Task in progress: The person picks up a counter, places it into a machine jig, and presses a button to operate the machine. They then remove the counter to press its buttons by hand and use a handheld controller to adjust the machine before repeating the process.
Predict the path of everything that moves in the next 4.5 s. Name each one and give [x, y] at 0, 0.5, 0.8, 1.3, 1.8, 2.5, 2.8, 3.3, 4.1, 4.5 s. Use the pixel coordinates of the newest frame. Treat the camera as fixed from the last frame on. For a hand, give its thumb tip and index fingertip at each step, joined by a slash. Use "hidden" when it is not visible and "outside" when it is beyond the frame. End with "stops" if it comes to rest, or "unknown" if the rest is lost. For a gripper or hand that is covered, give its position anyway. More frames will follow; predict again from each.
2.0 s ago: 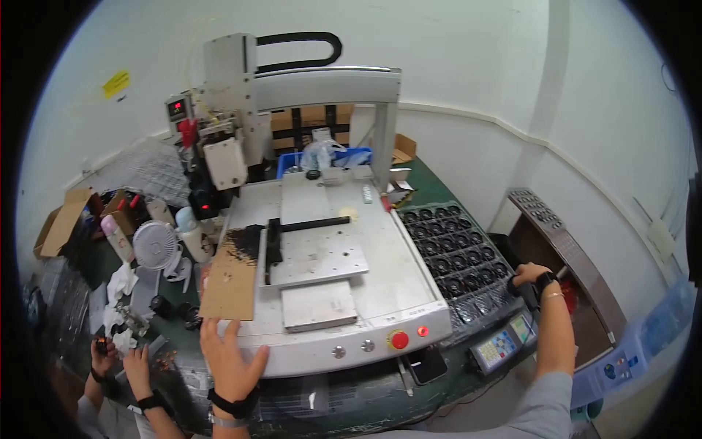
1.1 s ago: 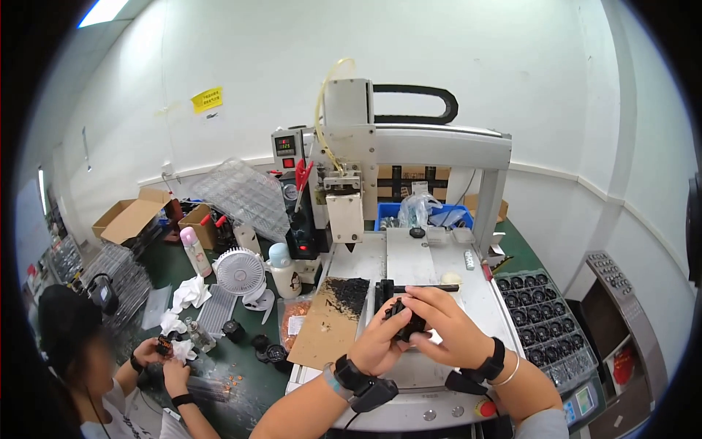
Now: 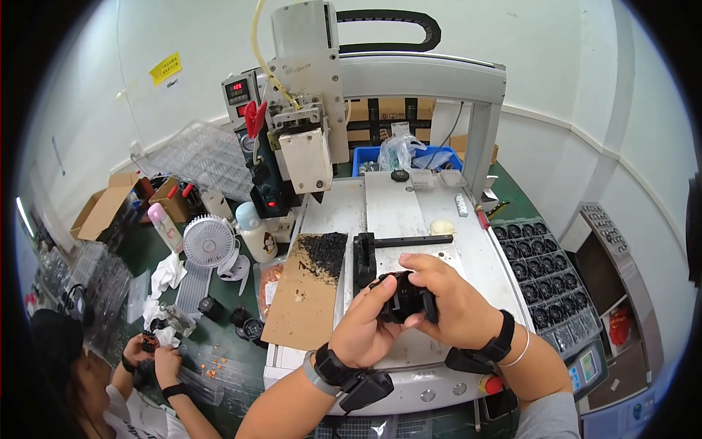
stack of black watch cases: [404, 299] [405, 296] [402, 301] [411, 316] [404, 313] [404, 322] [447, 240] [431, 252] hidden hidden
left hand: [386, 280]/[407, 276] [389, 282]/[408, 274] [395, 287]/[413, 282] [391, 297]/[421, 296] [413, 314]/[425, 288] [432, 348]/[429, 277] [355, 263]/[360, 241] outside [376, 262]/[355, 210] [385, 279]/[353, 215]
right hand: [404, 324]/[410, 278] [407, 315]/[413, 260] [401, 335]/[403, 273] [406, 340]/[400, 286] [407, 344]/[399, 285] [412, 347]/[392, 325] [447, 259]/[450, 231] [429, 258]/[445, 233] [371, 240]/[375, 234] [367, 250]/[366, 247]

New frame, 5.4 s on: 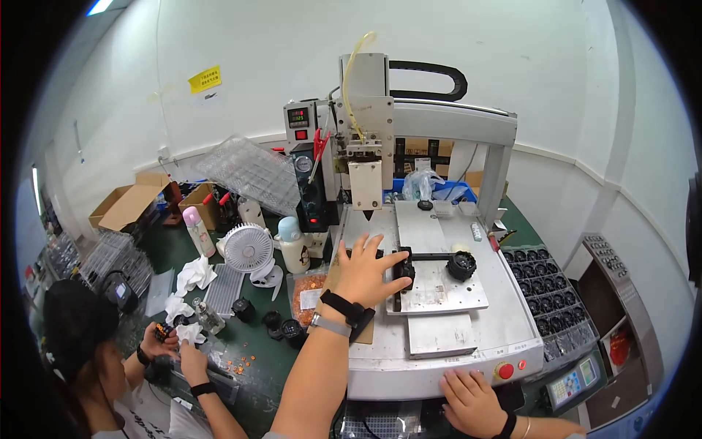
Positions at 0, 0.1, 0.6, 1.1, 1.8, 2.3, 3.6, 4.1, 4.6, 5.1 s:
stack of black watch cases: [462, 266] [462, 266] [462, 266] [462, 266] [462, 266] [462, 266] [450, 245] [450, 236] [459, 250] [459, 250]
black watch case with orange button: hidden hidden hidden hidden hidden hidden hidden hidden [474, 233] [441, 255]
glue-stained cardboard sheet: [335, 281] [335, 281] [360, 296] [344, 308] [323, 281] [333, 278] [359, 291] [359, 282] [357, 286] [332, 291]
left hand: [406, 285]/[403, 256] [405, 287]/[403, 258] [361, 286]/[342, 259] [356, 294]/[342, 255] [342, 261]/[321, 236] [343, 262]/[327, 239] [380, 284]/[357, 274] [376, 286]/[359, 275] [379, 290]/[361, 277] [396, 266]/[385, 257]
right hand: [448, 405]/[445, 388] [449, 406]/[449, 388] [441, 402]/[448, 384] [441, 402]/[444, 390] [438, 409]/[443, 395] [442, 408]/[443, 392] [446, 249]/[457, 223] [447, 247]/[458, 224] [464, 238]/[479, 217] [436, 270]/[434, 242]

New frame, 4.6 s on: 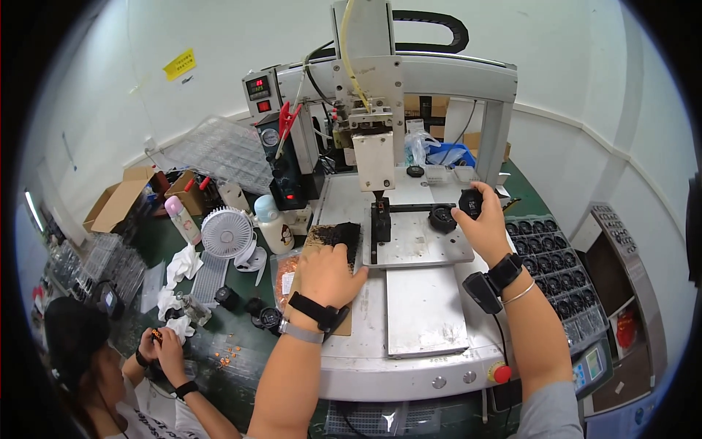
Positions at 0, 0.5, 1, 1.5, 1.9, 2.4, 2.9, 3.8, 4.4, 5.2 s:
black watch case with orange button: [382, 212] [382, 212] [385, 240] [352, 234] [347, 246] [319, 239] [321, 239] [336, 250] [341, 251] [365, 239]
black watch case with orange button: [471, 203] [428, 231] [415, 257] [392, 229] [387, 233] [380, 238] [380, 238] [380, 238] [380, 238] [382, 228]
black watch case with orange button: hidden hidden hidden hidden hidden hidden hidden [445, 212] [446, 208] [406, 214]
glue-stained cardboard sheet: [333, 269] [300, 276] stops
left hand: [361, 271]/[341, 257] [377, 244]/[365, 233] [393, 239]/[381, 245] [366, 233]/[355, 238] [361, 242]/[350, 251] [332, 227]/[327, 231] [350, 230]/[319, 210] [364, 239]/[343, 233] [370, 248]/[352, 236] [391, 253]/[370, 227]
right hand: [459, 209]/[476, 183] [423, 248]/[420, 215] [421, 273]/[399, 246] [399, 218]/[398, 214] [384, 240]/[390, 237] [374, 198]/[372, 175] [527, 365]/[545, 343] [430, 222]/[448, 204] [436, 214]/[449, 196] [389, 219]/[402, 211]

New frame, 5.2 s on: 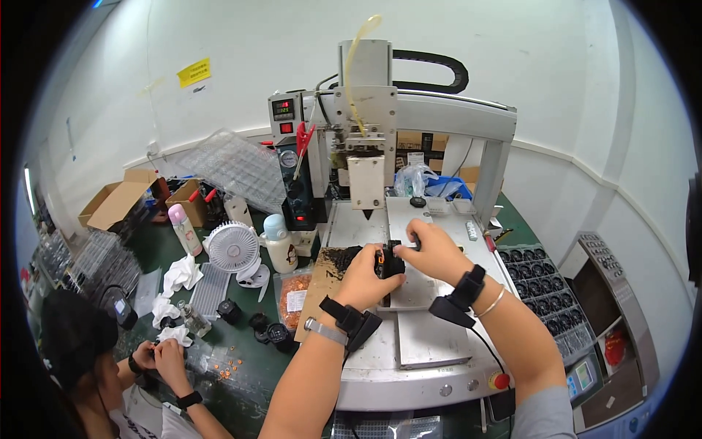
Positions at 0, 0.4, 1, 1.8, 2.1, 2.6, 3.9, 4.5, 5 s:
black watch case with orange button: [380, 261] [378, 261] [352, 256] [335, 251] [330, 248] [359, 264] [339, 263] [348, 269] [344, 260]
black watch case with orange button: [394, 252] [381, 255] [359, 258] hidden hidden [366, 262] hidden hidden [353, 258]
black watch case with orange button: [417, 240] [390, 245] [377, 226] hidden hidden [394, 232] stops
black watch case with orange button: hidden hidden hidden hidden hidden hidden [445, 245] [444, 244] [466, 227]
left hand: [400, 276]/[381, 251] [402, 283]/[388, 251] [389, 262]/[364, 236] [352, 242]/[344, 230] [354, 244]/[345, 235] [394, 269]/[372, 245] [363, 260]/[353, 248] [375, 269]/[362, 257] [375, 263]/[360, 254]
right hand: [401, 245]/[412, 238] [391, 255]/[397, 244] [358, 233]/[369, 225] [395, 263]/[402, 263] [369, 258]/[382, 250] [527, 351]/[534, 336] [431, 254]/[454, 235] [434, 252]/[449, 238] [459, 232]/[466, 213]

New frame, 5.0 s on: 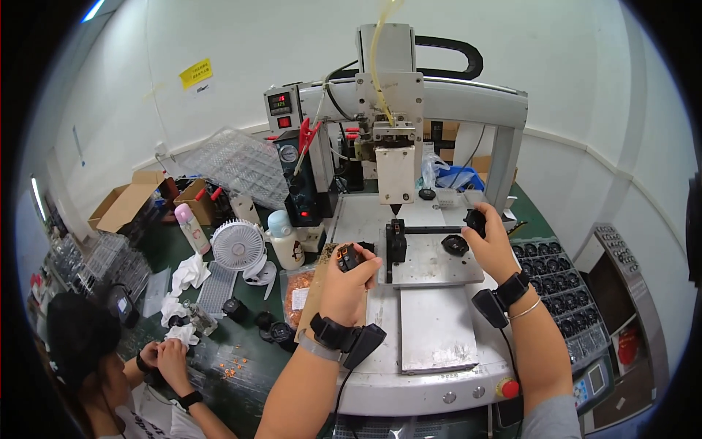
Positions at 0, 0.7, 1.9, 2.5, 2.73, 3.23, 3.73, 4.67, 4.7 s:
black watch case with orange button: [344, 259] [380, 257] [348, 261] [358, 277] [355, 278] [351, 274] [318, 257] [371, 272] [373, 274]
black watch case with orange button: [352, 257] [387, 256] [354, 256] [365, 273] [362, 274] [359, 270] [325, 253] [379, 269] [381, 271]
black watch case with orange button: [397, 230] hidden [364, 253] [374, 270] [371, 271] [367, 266] [332, 249] [389, 268] [391, 270]
black watch case with orange button: [475, 222] [384, 237] hidden hidden hidden hidden [376, 258] stops
left hand: [377, 262]/[361, 252] [408, 278]/[394, 249] [384, 259]/[358, 233] [401, 273]/[366, 245] [399, 274]/[364, 246] [391, 270]/[355, 242] [354, 249]/[329, 233] [406, 284]/[390, 253] [410, 288]/[393, 255]
right hand: [469, 227]/[476, 206] [398, 247]/[401, 215] [402, 250]/[410, 245] [404, 253]/[407, 250] [404, 250]/[406, 247] [382, 268]/[379, 245] [535, 360]/[546, 335] [444, 248]/[457, 230] [440, 252]/[453, 232]

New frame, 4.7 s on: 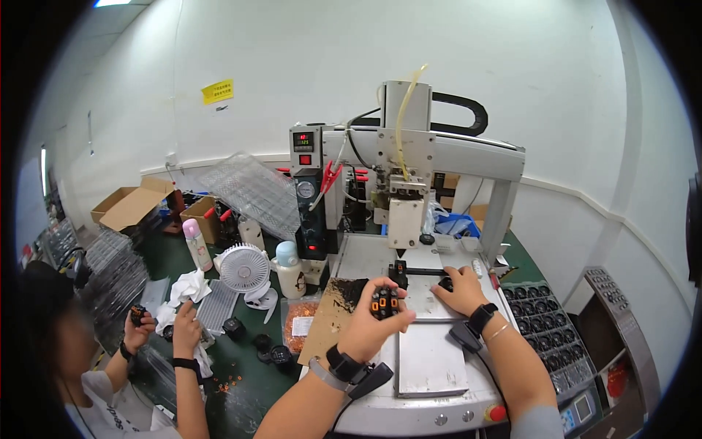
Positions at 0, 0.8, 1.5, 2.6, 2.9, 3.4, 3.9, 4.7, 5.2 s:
stack of black watch cases: [446, 284] [446, 281] [425, 279] [403, 260] [408, 278] [406, 285] [403, 292] [403, 292] hidden
black watch case with orange button: [376, 303] [356, 293] [372, 283] [354, 278] [347, 279] [344, 284] [350, 287] [405, 324] [452, 318]
black watch case with orange button: [384, 301] [364, 290] [378, 282] [361, 275] [353, 275] [350, 281] [356, 284] [414, 323] hidden
black watch case with orange button: [393, 301] [372, 288] [386, 282] [366, 273] [359, 273] [356, 277] [362, 283] [422, 323] hidden
black watch case with orange button: [399, 269] [399, 269] [399, 278] [375, 270] [367, 270] [363, 275] [369, 279] [429, 323] hidden
left hand: [409, 317]/[395, 288] [381, 292]/[379, 287] [397, 294]/[377, 270] [382, 280]/[376, 265] [379, 280]/[366, 262] [380, 286]/[359, 262] [385, 291]/[364, 267] [440, 342]/[429, 299] [457, 339]/[443, 300]
right hand: [435, 289]/[447, 272] [438, 286]/[446, 271] [417, 286]/[422, 275] [405, 264]/[399, 255] [416, 269]/[417, 267] [392, 289]/[399, 281] [493, 295]/[482, 291] [511, 390]/[520, 367] [430, 343]/[437, 299]

